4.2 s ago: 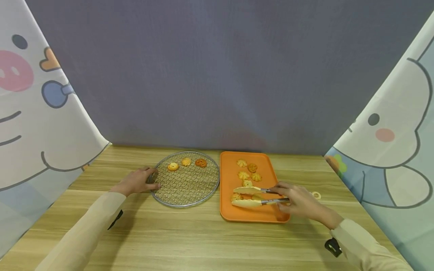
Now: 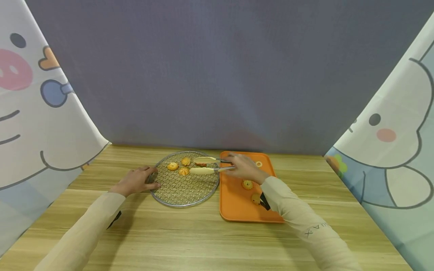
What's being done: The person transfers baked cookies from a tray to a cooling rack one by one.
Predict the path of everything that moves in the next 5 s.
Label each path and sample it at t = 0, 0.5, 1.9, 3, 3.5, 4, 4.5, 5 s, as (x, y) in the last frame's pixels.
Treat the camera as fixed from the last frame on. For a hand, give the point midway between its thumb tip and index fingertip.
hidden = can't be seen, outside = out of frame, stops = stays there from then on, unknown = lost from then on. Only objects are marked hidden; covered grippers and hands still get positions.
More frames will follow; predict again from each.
metal tongs with cream tips: (220, 166) (237, 169) (268, 173) (267, 171) stops
right hand: (222, 168) (241, 172) (275, 177) (274, 174) stops

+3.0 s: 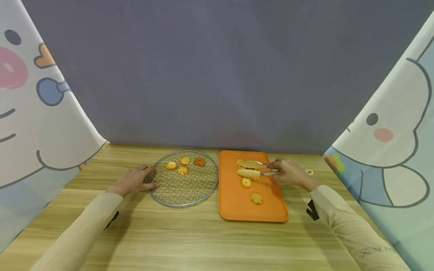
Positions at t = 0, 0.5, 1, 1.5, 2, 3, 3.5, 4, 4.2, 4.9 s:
metal tongs with cream tips: (266, 170) (265, 170) (265, 170) (265, 170) (265, 169) (242, 165) (227, 167) (219, 167) (219, 167) (224, 167)
yellow swirl cookie: (242, 172) (242, 172) (242, 170) (242, 170) (242, 169) (219, 167) (203, 169) (197, 170) stops
right hand: (273, 173) (273, 173) (273, 173) (273, 174) (271, 174) (246, 170) (229, 171) (222, 170) (222, 170) (226, 170)

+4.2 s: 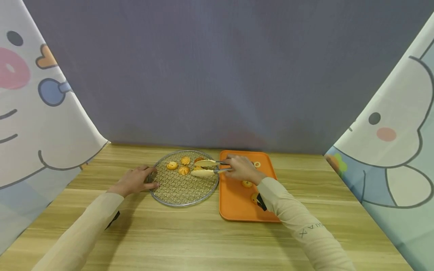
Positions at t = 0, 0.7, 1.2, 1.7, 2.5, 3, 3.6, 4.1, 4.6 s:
metal tongs with cream tips: (220, 167) (225, 167) (239, 169) (255, 174) (271, 180) (274, 183) (274, 184) (274, 184) (268, 181)
right hand: (222, 170) (227, 169) (243, 172) (259, 177) (278, 184) (282, 187) (282, 188) (282, 188) (276, 185)

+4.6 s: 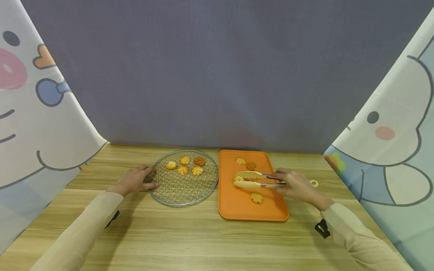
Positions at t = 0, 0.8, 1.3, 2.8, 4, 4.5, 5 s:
metal tongs with cream tips: (267, 181) (242, 177) (221, 176) (192, 172) (223, 162) (246, 160) (259, 159)
yellow cookie with dark specks: (239, 179) (214, 178) (194, 179) (167, 176) stops
right hand: (275, 185) (246, 179) (225, 178) (193, 174) (225, 164) (250, 162) (264, 162)

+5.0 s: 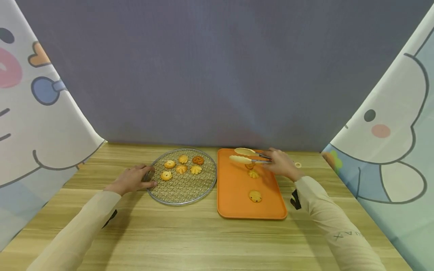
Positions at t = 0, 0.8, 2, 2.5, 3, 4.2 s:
metal tongs with cream tips: (258, 158) (261, 161) (258, 161) (249, 163) (236, 167) (204, 175)
yellow swirl cookie: (239, 160) (239, 160) (236, 159) (226, 163) (211, 168) (180, 180)
right hand: (263, 161) (267, 165) (263, 165) (254, 167) (240, 170) (207, 177)

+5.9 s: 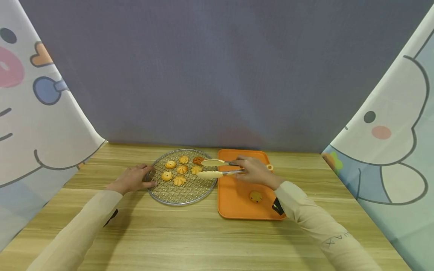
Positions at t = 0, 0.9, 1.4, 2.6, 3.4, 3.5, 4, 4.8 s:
metal tongs with cream tips: (229, 169) (260, 167) (271, 164) (274, 165) (273, 164) (273, 164) (273, 164) (269, 165)
right hand: (233, 171) (266, 170) (277, 168) (280, 168) (280, 168) (279, 168) (280, 169) (276, 168)

